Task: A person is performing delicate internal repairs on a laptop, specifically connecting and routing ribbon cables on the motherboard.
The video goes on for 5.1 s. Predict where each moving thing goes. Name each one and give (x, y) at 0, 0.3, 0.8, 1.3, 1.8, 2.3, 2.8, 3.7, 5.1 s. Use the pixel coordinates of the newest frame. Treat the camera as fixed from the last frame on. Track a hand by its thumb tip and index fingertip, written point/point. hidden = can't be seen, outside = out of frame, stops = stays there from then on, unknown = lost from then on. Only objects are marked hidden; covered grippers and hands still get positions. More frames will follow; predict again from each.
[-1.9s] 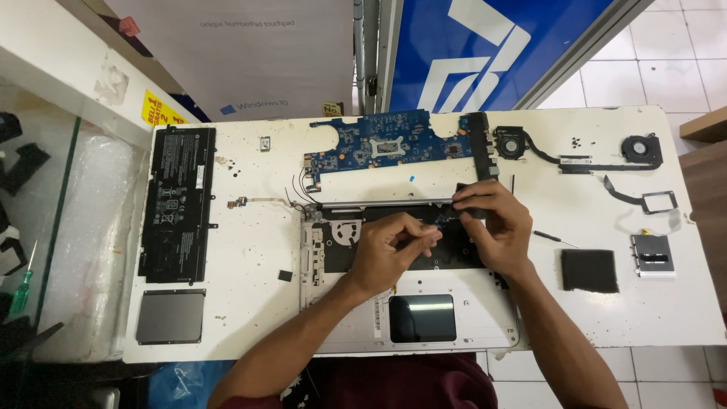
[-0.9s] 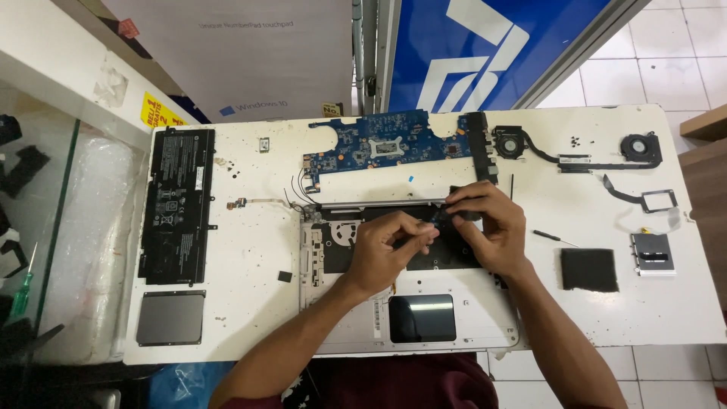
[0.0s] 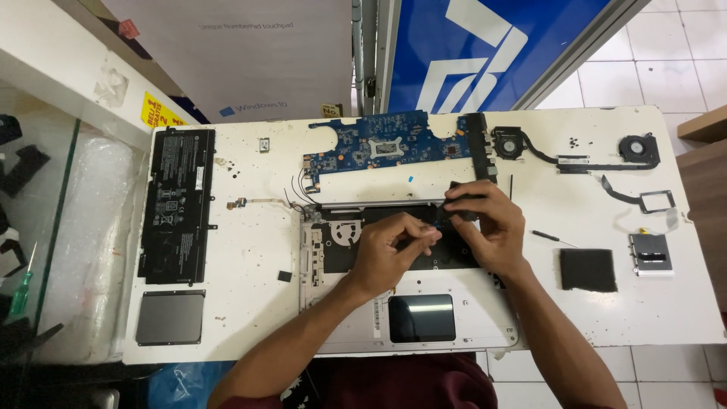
small blue circuit board: (438, 222) (434, 222) (426, 225) (422, 224) (419, 221) (421, 222) (425, 225) stops
left hand: (436, 232)/(424, 241) (433, 230)/(430, 228) (431, 233)/(417, 218) (429, 231)/(414, 215) (425, 227)/(412, 216) (425, 228)/(412, 217) (431, 233)/(417, 221) stops
right hand: (451, 212)/(447, 206) (447, 217)/(445, 213) (447, 216)/(445, 213) (441, 224)/(440, 222) (451, 222)/(447, 221) (457, 217)/(453, 217) (454, 218)/(449, 216) (451, 217)/(444, 217) (439, 225)/(432, 220)

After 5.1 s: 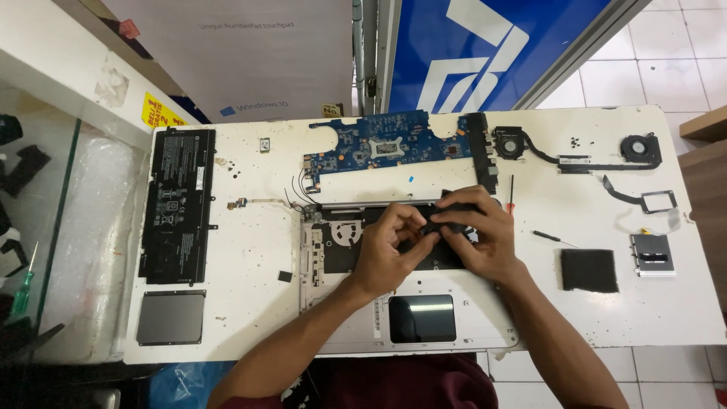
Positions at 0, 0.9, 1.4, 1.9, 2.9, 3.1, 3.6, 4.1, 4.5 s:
right hand: (440, 225)/(433, 220) (447, 226)/(442, 223) (445, 231)/(439, 229) (452, 220)/(446, 220) (449, 217)/(446, 218) (444, 227)/(441, 228) (454, 212)/(451, 213) (441, 224)/(438, 224) (448, 214)/(444, 217)

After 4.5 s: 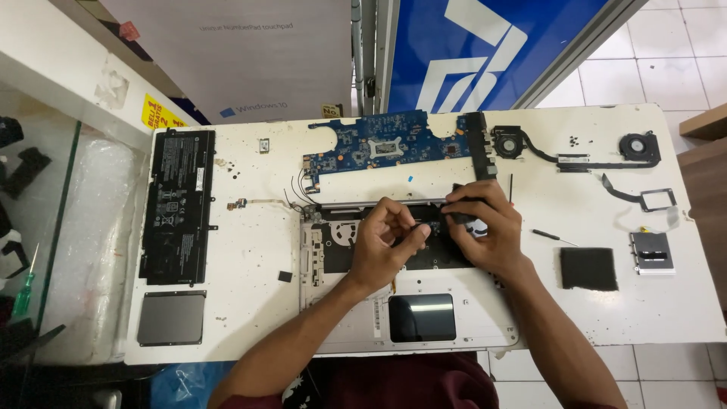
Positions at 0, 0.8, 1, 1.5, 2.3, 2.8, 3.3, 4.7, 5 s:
black foam sponge piece: (463, 208) (468, 208) (457, 213) (467, 209) (460, 213) (457, 211) (459, 213) (453, 223) (455, 223)
left hand: (427, 228)/(413, 225) (426, 230)/(412, 228) (427, 228)/(411, 227) (427, 228)/(411, 228) (425, 228)/(410, 229) (425, 227)/(408, 228) (424, 226)/(409, 227) (422, 224)/(407, 222) (433, 227)/(434, 210)
right hand: (447, 213)/(444, 216) (455, 210)/(450, 212) (443, 218)/(437, 219) (451, 211)/(449, 212) (443, 219)/(440, 218) (440, 216)/(437, 217) (442, 222)/(439, 220) (436, 234)/(432, 232) (438, 229)/(437, 227)

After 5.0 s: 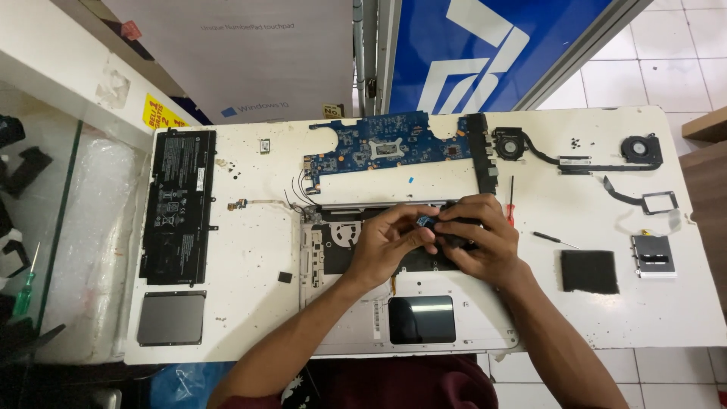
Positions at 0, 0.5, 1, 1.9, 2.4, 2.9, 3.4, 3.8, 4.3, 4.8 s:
black foam sponge piece: (456, 226) (455, 216) (455, 214) (455, 214) (459, 210) (455, 213) (457, 220) (455, 219) (458, 217) (461, 217)

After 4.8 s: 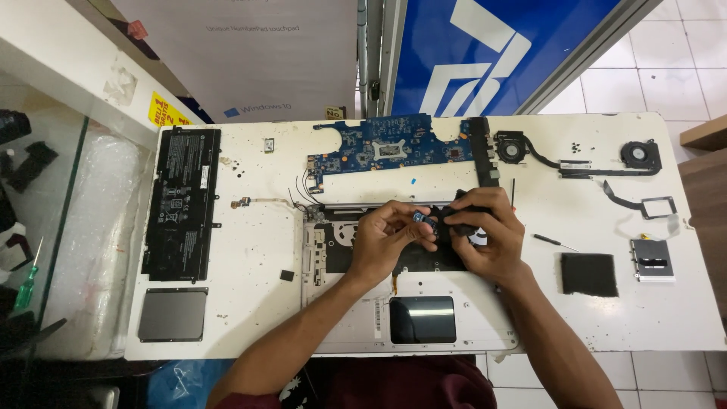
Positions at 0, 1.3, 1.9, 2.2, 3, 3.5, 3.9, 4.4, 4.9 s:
small blue circuit board: (418, 217) (418, 217) (418, 217) (419, 217) (419, 217) (423, 221) (427, 223) stops
left hand: (430, 225)/(428, 211) (433, 226)/(429, 212) (430, 225)/(427, 212) (429, 226)/(429, 212) (429, 225)/(428, 212) (434, 229)/(432, 213) (437, 232)/(435, 216) stops
right hand: (454, 224)/(449, 225) (450, 234)/(447, 237) (454, 225)/(448, 229) (451, 220)/(448, 224) (450, 221)/(448, 222) (442, 218)/(441, 217) (449, 221)/(448, 219) (443, 221)/(445, 215) (441, 234)/(447, 227)

